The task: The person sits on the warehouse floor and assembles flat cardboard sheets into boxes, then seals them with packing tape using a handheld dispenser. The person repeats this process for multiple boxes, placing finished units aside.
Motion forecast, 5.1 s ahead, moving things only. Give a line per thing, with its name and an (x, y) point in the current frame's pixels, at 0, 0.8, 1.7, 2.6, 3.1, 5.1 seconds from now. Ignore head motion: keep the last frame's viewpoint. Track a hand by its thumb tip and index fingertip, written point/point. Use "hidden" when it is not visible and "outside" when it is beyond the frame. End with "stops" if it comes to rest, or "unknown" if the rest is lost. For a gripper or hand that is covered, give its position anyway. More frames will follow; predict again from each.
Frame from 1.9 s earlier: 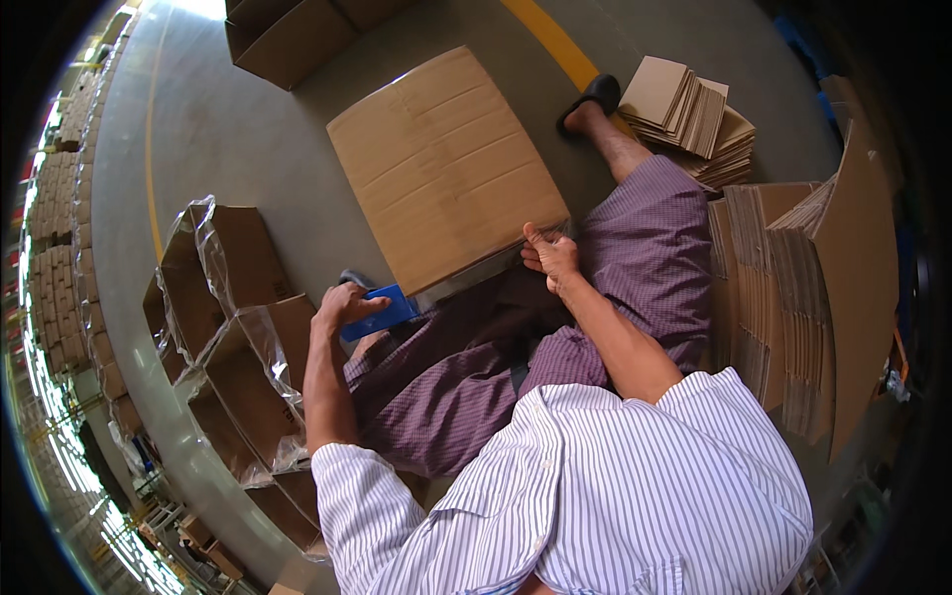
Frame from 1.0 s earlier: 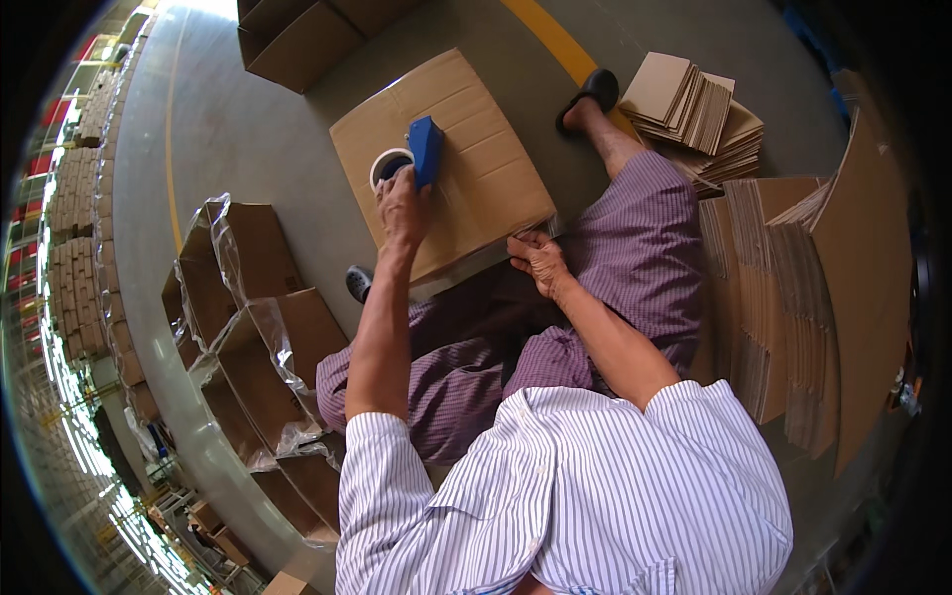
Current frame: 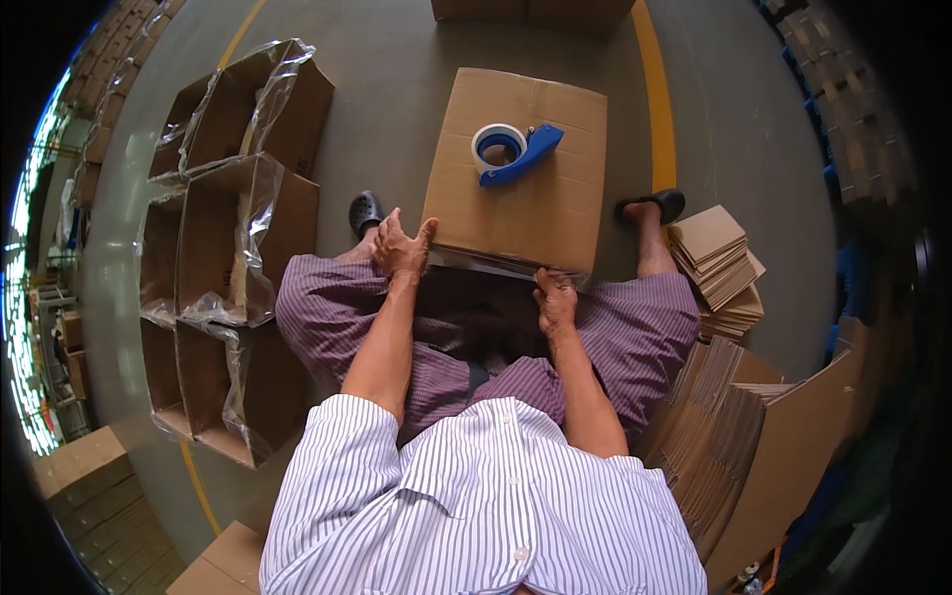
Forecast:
brown cardboard box: (518, 173) (496, 170) (527, 171) (522, 175) stops
left hand: (435, 220)/(397, 208) (384, 240)/(386, 248) (505, 257)/(508, 237) (433, 236)/(436, 225) (476, 254)/(446, 241) (420, 216)/(404, 222)
right hand: (539, 269)/(548, 270) (528, 269)/(536, 265) (537, 281)/(538, 286) (591, 263)/(602, 251) (564, 261)/(580, 264) (560, 277)/(556, 288)

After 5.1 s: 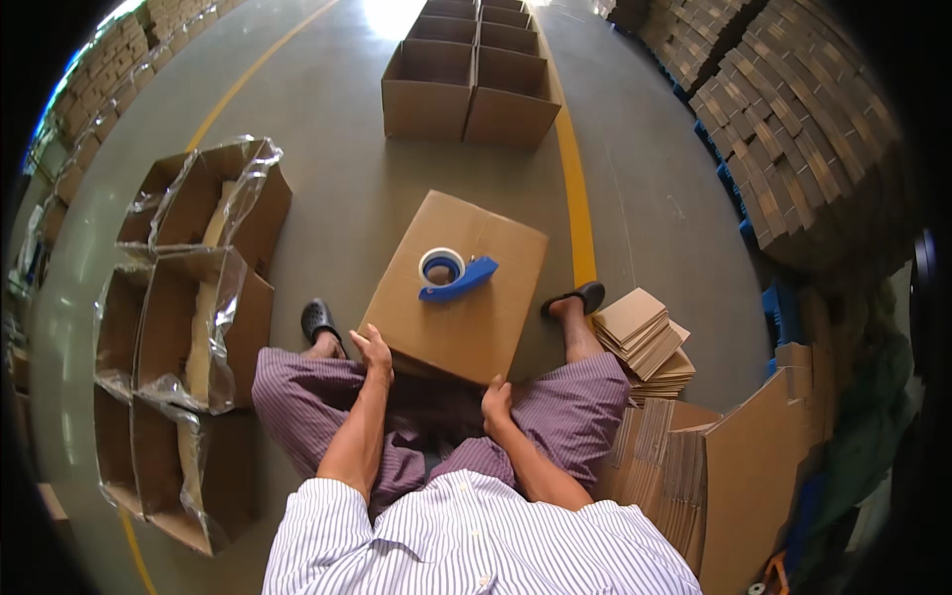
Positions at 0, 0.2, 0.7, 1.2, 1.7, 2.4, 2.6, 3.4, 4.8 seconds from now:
brown cardboard box: (457, 289) (439, 286) (453, 292) (442, 304) (423, 341) (420, 338) (451, 304) (474, 279) (473, 281)
blue tape dispenser: (454, 275) (454, 275) (451, 263) (378, 332) (413, 267) (404, 373) (411, 299) (402, 323) (363, 344)
left hand: (371, 323)/(356, 329) (372, 322)/(371, 318) (433, 283)/(448, 259) (384, 343)/(374, 328) (418, 290)/(409, 269) (413, 394)/(403, 378) (410, 324)/(408, 309) (370, 343)/(383, 325) (350, 346)/(327, 332)
right hand: (498, 374)/(495, 384) (382, 443)/(380, 444) (533, 281)/(561, 263) (527, 303)/(547, 305) (485, 400)/(492, 429) (496, 299)/(507, 297) (535, 322)/(548, 324) (474, 351)/(467, 329) (555, 357)/(556, 354)

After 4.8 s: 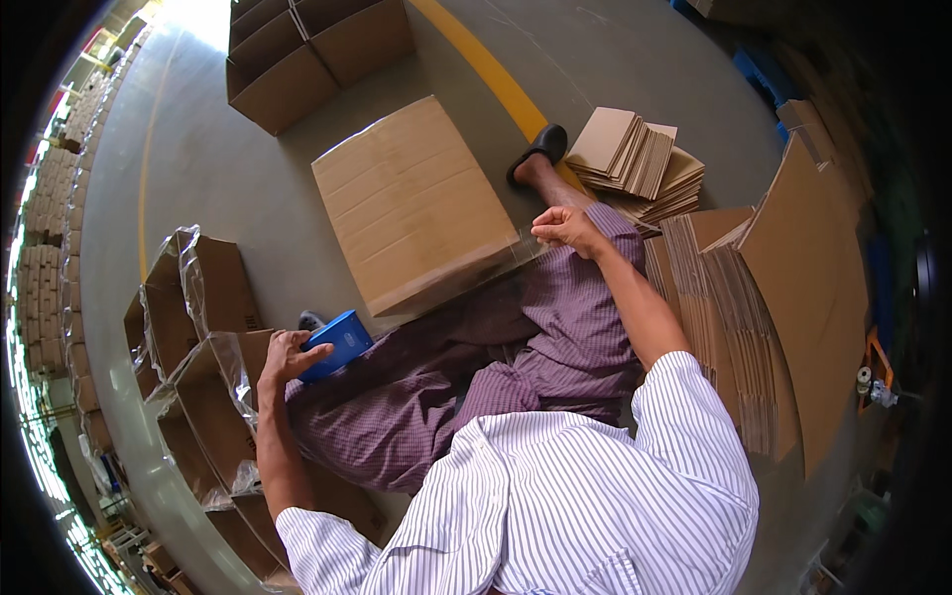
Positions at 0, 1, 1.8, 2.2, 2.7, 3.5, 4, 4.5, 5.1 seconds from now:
blue tape dispenser: (333, 345) (344, 343) (344, 341) (338, 349) (320, 356) (366, 342) (341, 217) (400, 186) (400, 186)
left hand: (333, 349)/(312, 348) (340, 343)/(321, 345) (347, 336)/(329, 340) (338, 350)/(321, 342) (327, 351)/(305, 353) (370, 327)/(346, 331) (352, 243)/(340, 233) (430, 281)/(430, 264) (445, 290)/(437, 264)
right hand: (534, 229)/(535, 225) (519, 237)/(521, 236) (476, 269)/(473, 275) (476, 255)/(481, 266) (477, 254)/(484, 266) (466, 258)/(472, 269) (471, 272)/(478, 273) (471, 282)/(479, 274) (470, 282)/(476, 280)

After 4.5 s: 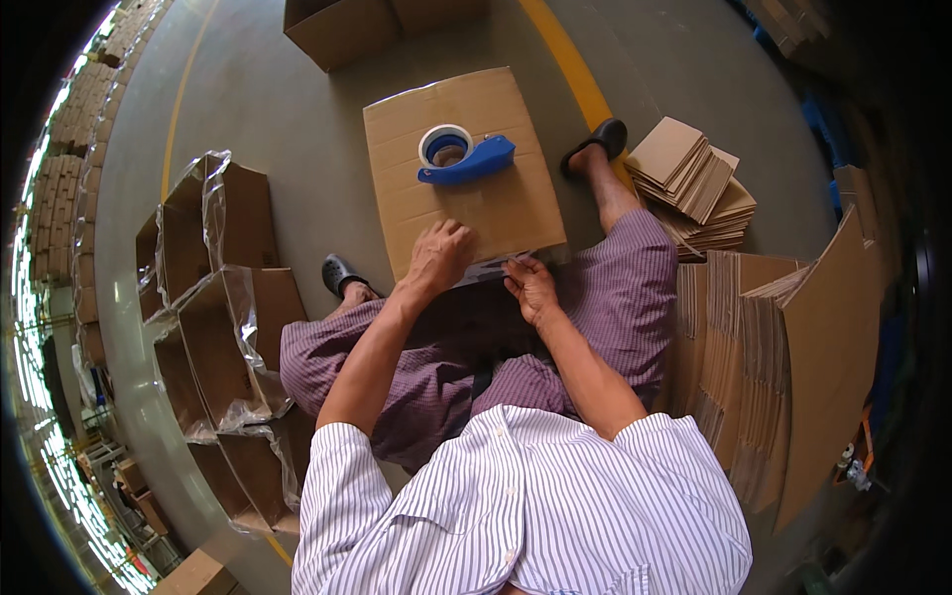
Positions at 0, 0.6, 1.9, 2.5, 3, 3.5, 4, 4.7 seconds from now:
left hand: (469, 255)/(472, 238) (481, 266)/(480, 239) (413, 271)/(409, 264) (431, 277)/(426, 269) (389, 253)/(411, 245) (442, 264)/(407, 248) (553, 238)/(558, 203) (461, 176)/(465, 147)
right hand: (508, 263)/(517, 257) (506, 262)/(512, 261) (565, 228)/(572, 233) (531, 240)/(532, 237) (574, 196)/(558, 203) (571, 210)/(561, 216) (566, 204)/(535, 212) (545, 221)/(562, 209)

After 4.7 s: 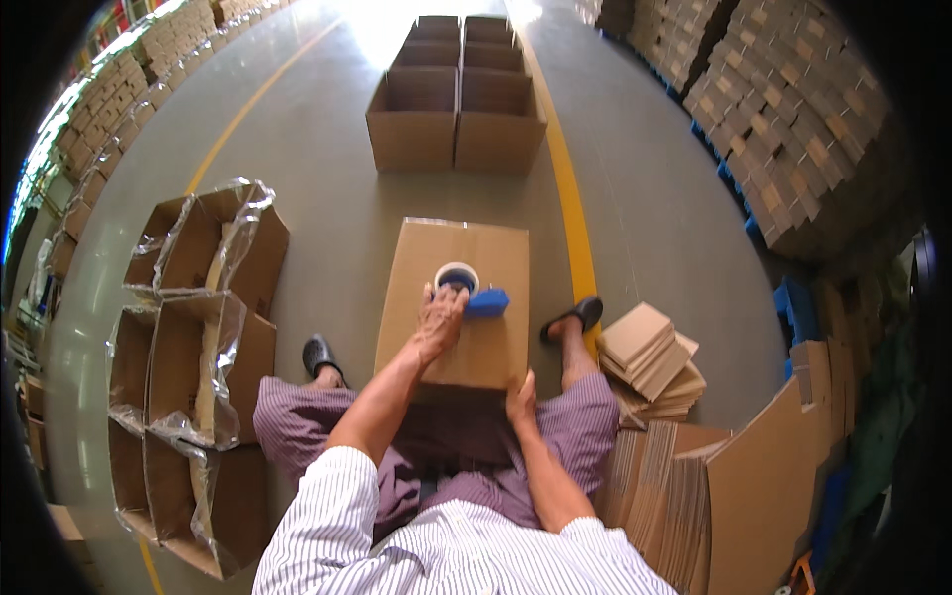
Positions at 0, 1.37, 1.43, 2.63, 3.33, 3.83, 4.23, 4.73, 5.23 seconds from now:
brown cardboard box: (460, 306) (318, 278) (322, 276) (449, 293) (438, 276) (396, 206) (389, 185) stops
blue tape dispenser: (469, 293) (254, 322) (253, 318) (243, 304) (252, 301) (258, 300) (284, 292) (322, 280) (401, 347)
left hand: (454, 315)/(466, 292) (278, 334)/(270, 332) (276, 331)/(268, 330) (264, 312)/(262, 314) (279, 310)/(276, 307) (280, 320)/(276, 320) (301, 319)/(291, 321) (336, 311)/(328, 310) (390, 374)/(379, 368)
right hand: (511, 373)/(527, 367) (363, 312)/(388, 293) (358, 301)/(382, 285) (468, 320)/(512, 306) (487, 352)/(511, 334) (455, 238)/(468, 226) (442, 206)/(454, 194) (467, 275)/(471, 273) (598, 376)/(610, 379)

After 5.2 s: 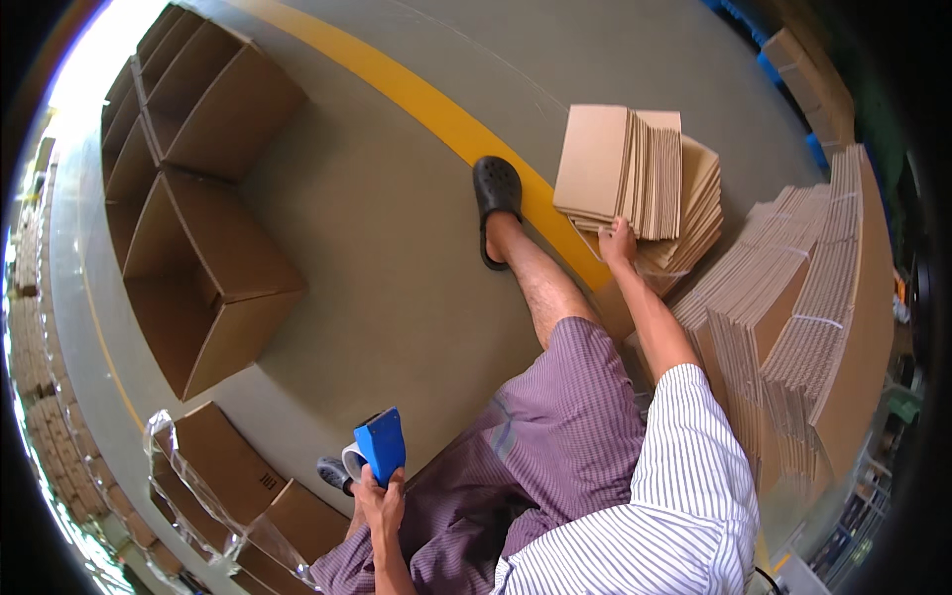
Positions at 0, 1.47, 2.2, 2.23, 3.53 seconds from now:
blue tape dispenser: (376, 448) (385, 442) (380, 480) (380, 482) (369, 440)
small cardboard pad: (592, 159) (548, 128) (161, 316) (163, 313) hidden
left hand: (396, 473)/(383, 474) (404, 465)/(389, 463) (408, 500)/(392, 499) (408, 501)/(391, 501) (388, 461)/(370, 455)
right hand: (596, 228)/(612, 219) (574, 171)/(577, 168) (229, 275)/(236, 273) (221, 272)/(228, 271) (799, 436)/(822, 418)

